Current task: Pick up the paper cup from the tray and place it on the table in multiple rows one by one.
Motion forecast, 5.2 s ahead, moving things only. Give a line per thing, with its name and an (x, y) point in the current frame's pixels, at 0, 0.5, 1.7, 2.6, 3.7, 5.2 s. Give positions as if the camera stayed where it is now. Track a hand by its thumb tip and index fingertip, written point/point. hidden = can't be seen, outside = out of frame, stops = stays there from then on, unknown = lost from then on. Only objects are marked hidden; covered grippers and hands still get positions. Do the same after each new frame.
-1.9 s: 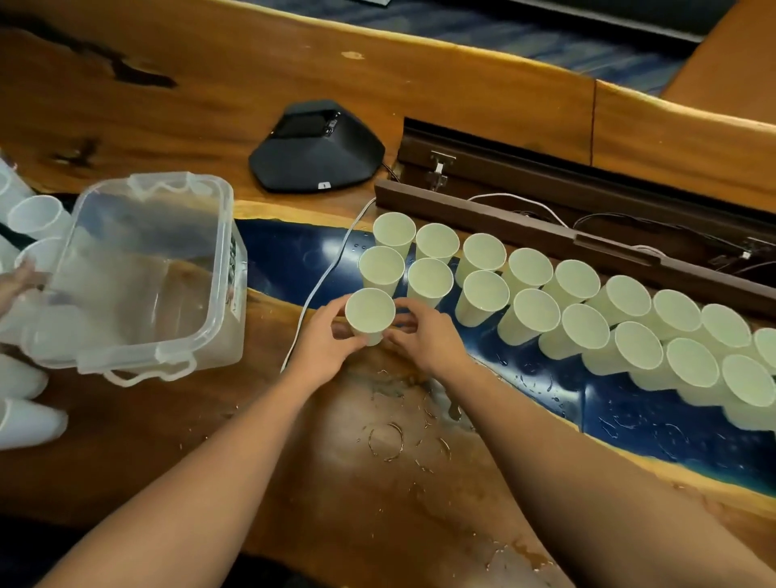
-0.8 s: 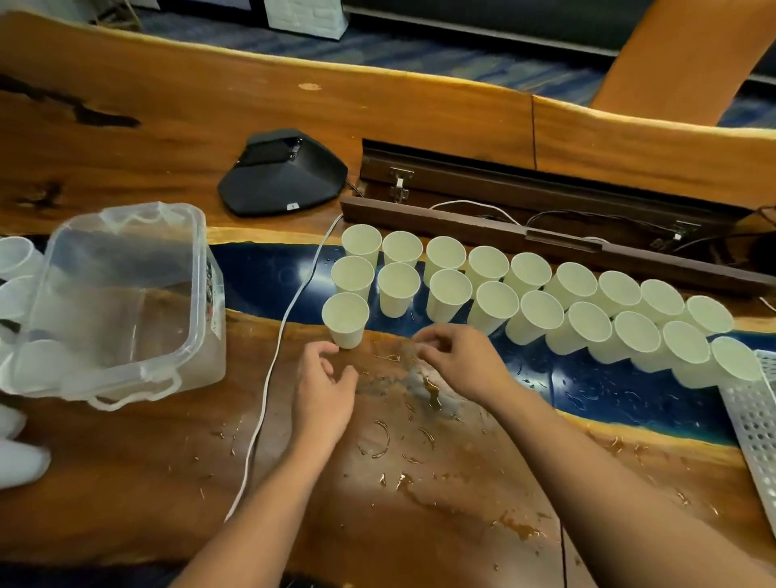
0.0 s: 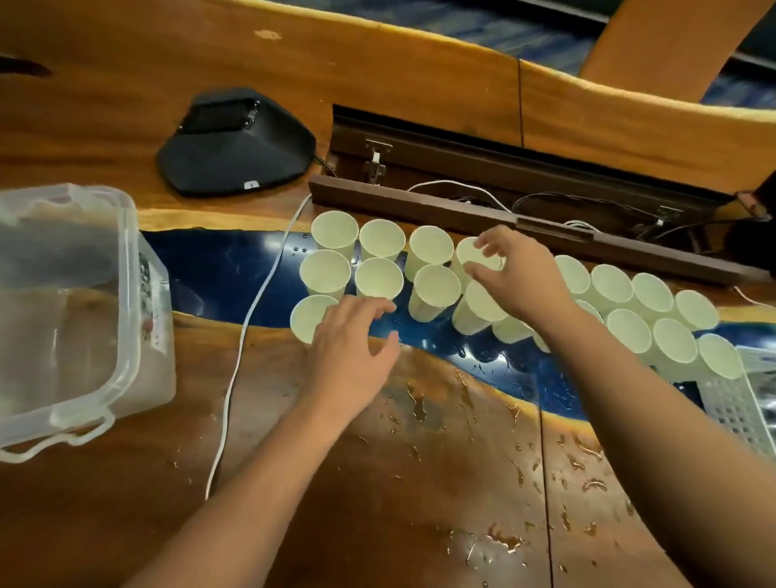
white paper cup: (480, 308) (484, 305) (448, 297) stops
white paper cup: (577, 325) (577, 325) (571, 326) (562, 323) (555, 320) (536, 314)
white paper cup: (669, 343) (669, 343) (669, 343) (669, 343) (669, 343) (648, 339)
left hand: (394, 330)/(391, 304) (458, 304)/(436, 262) (557, 331)/(552, 280) (547, 320)/(533, 272) (549, 325)/(540, 271) (637, 345)/(628, 298)
right hand: (462, 263)/(474, 244) (480, 318)/(503, 272) (577, 346)/(591, 290) (578, 335)/(596, 288) (573, 326)/(593, 284) (660, 355)/(683, 316)

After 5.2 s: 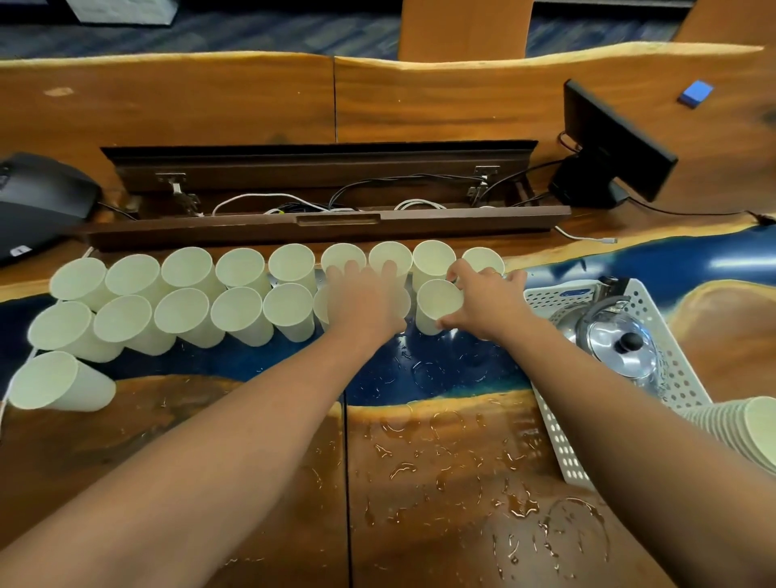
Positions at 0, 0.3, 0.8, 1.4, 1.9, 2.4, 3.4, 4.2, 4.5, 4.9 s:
white paper cup: (515, 306) (515, 306) (497, 311) (478, 312) stops
stack of paper cups: (740, 430) (740, 430) (740, 430) (740, 430) (740, 430) (740, 430) (668, 408) (694, 381) (494, 333) (293, 375)
left hand: (406, 317)/(389, 271) (405, 318)/(386, 271) (453, 317)/(449, 274) (460, 314)/(456, 272) (464, 320)/(460, 280) (461, 313)/(462, 279) (684, 498)/(668, 416) (739, 494)/(709, 391) (515, 470)/(477, 365) (214, 523)/(173, 439)
right hand: (436, 320)/(451, 275) (428, 320)/(444, 274) (491, 328)/(517, 278) (476, 324)/(498, 271) (485, 248)/(504, 233) (498, 259)/(500, 265) (755, 468)/outside (714, 435)/outside (455, 441)/(521, 347) (153, 464)/(122, 434)

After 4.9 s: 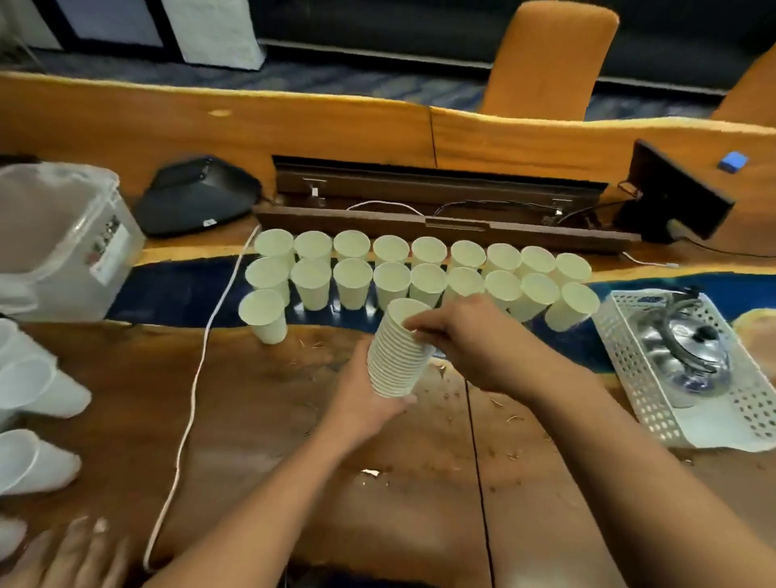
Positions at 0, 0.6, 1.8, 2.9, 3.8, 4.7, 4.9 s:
stack of paper cups: (399, 347) (199, 368) (195, 378) (282, 358) (275, 341) (277, 326) (279, 328)
white paper cup: hidden (285, 214) (298, 308) stops
white paper cup: hidden hidden hidden (314, 315) (345, 309) (341, 305) (330, 300)
left hand: (419, 401)/(388, 342) (287, 409)/(242, 360) (289, 412)/(238, 366) (340, 396)/(304, 341) (331, 391)/(294, 337) (327, 380)/(290, 327) (329, 382)/(294, 328)
right hand: (421, 332)/(394, 316) (270, 235)/(265, 215) (286, 316)/(285, 291) (326, 343)/(318, 326) (357, 337)/(347, 328) (346, 326)/(338, 301) (340, 291)/(336, 272)

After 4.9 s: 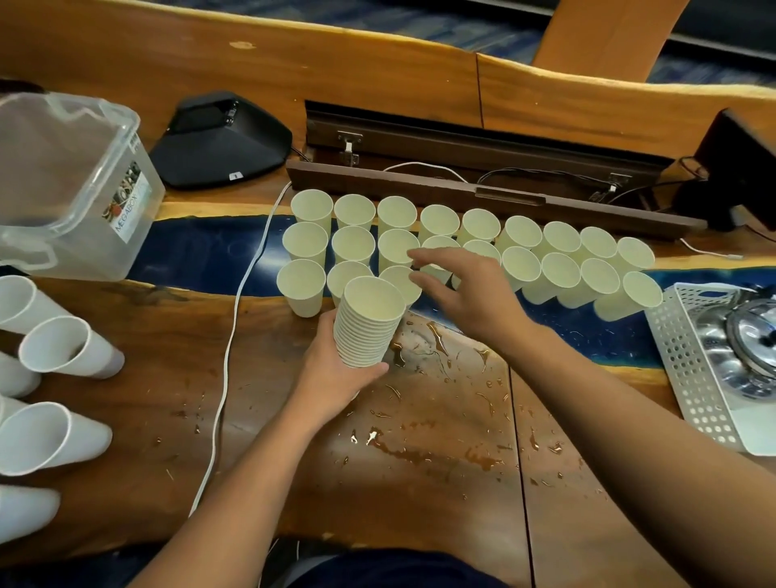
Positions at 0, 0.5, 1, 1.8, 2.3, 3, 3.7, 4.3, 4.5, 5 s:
stack of paper cups: (367, 320) (399, 326) (398, 333) (406, 333) (400, 327) (399, 323) (424, 326) (435, 327) stops
white paper cup: hidden hidden (428, 284) (451, 301) (441, 295) (444, 295) (455, 290) stops
white paper cup: hidden hidden hidden hidden hidden hidden (440, 300) (516, 263) (501, 290) (483, 305)
left hand: (389, 369)/(351, 307) (418, 375)/(384, 312) (419, 375)/(383, 309) (427, 382)/(390, 316) (422, 375)/(383, 311) (421, 370)/(384, 306) (444, 374)/(410, 308) (454, 375)/(421, 308) (460, 368)/(424, 302) (461, 369)/(423, 303)
right hand: (413, 272)/(407, 249) (420, 330)/(405, 317) (445, 302)/(430, 277) (457, 327)/(451, 318) (447, 317)/(441, 307) (452, 278)/(445, 264) (450, 330)/(438, 313) (545, 278)/(535, 258) (514, 308)/(506, 294) (493, 321)/(485, 311)

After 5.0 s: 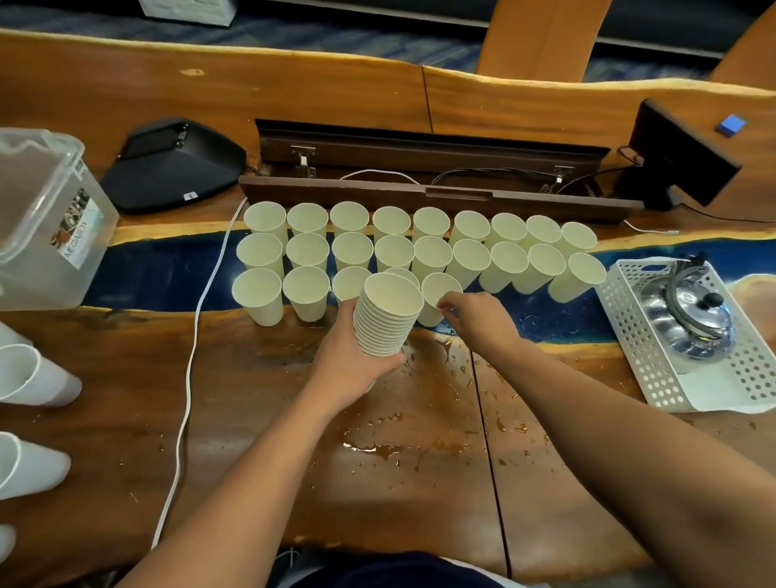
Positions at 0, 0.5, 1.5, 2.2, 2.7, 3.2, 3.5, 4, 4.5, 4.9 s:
stack of paper cups: (387, 314) (386, 311) (438, 331) (436, 319) (443, 320) (447, 317) (457, 319) (503, 320) (507, 323) (500, 329)
white paper cup: hidden hidden (455, 307) (489, 296) (475, 296) (482, 294) stops
white paper cup: hidden hidden hidden hidden hidden hidden hidden (528, 299) (593, 257) (538, 294)
left hand: (410, 355)/(371, 297) (407, 354)/(369, 292) (458, 377)/(424, 314) (463, 358)/(420, 305) (469, 359)/(425, 301) (474, 356)/(430, 295) (488, 357)/(445, 298) (527, 363)/(491, 300) (532, 365)/(497, 304) (523, 370)/(487, 306)
right hand: (447, 310)/(440, 302) (439, 312)/(431, 293) (460, 339)/(452, 321) (499, 313)/(491, 302) (485, 317)/(472, 307) (477, 297)/(474, 277) (486, 320)/(464, 291) (531, 324)/(512, 303) (628, 252)/(614, 235) (544, 315)/(537, 313)

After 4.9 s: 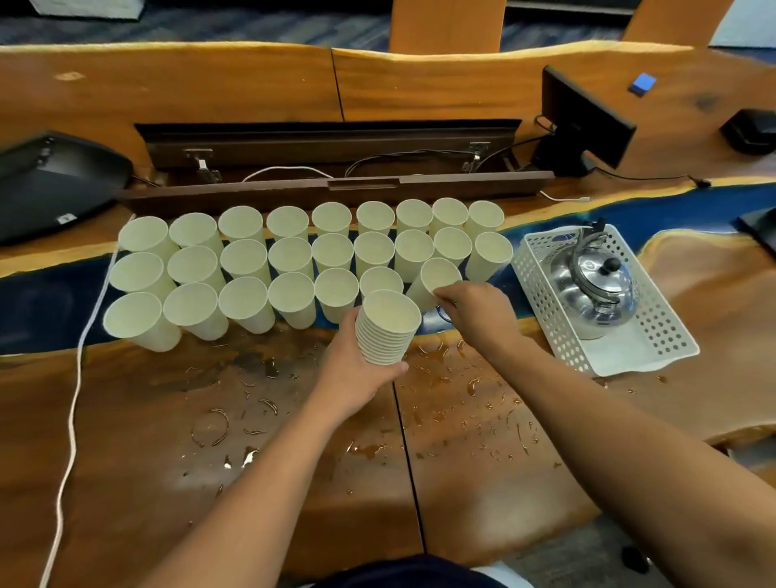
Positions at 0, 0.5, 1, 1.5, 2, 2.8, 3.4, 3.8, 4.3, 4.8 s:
stack of paper cups: (387, 326) (390, 324) (398, 324) (430, 327) (445, 319) (428, 319) (423, 321) (417, 319) (407, 316) (407, 316)
white paper cup: hidden hidden hidden hidden (460, 297) (485, 278) (463, 288) (462, 286) (454, 287) (454, 284)
left hand: (412, 365)/(373, 304) (415, 361)/(376, 299) (424, 363)/(387, 300) (453, 368)/(421, 305) (467, 361)/(434, 300) (453, 359)/(416, 299) (446, 357)/(410, 296) (443, 355)/(403, 295) (433, 353)/(394, 295) (433, 351)/(393, 294)
right hand: (444, 302)/(438, 301) (439, 312)/(422, 298) (442, 277)/(435, 259) (456, 329)/(436, 317) (470, 327)/(466, 311) (493, 293)/(492, 283) (471, 306)/(463, 294) (459, 301)/(455, 275) (429, 299)/(424, 288) (425, 295)/(424, 276)

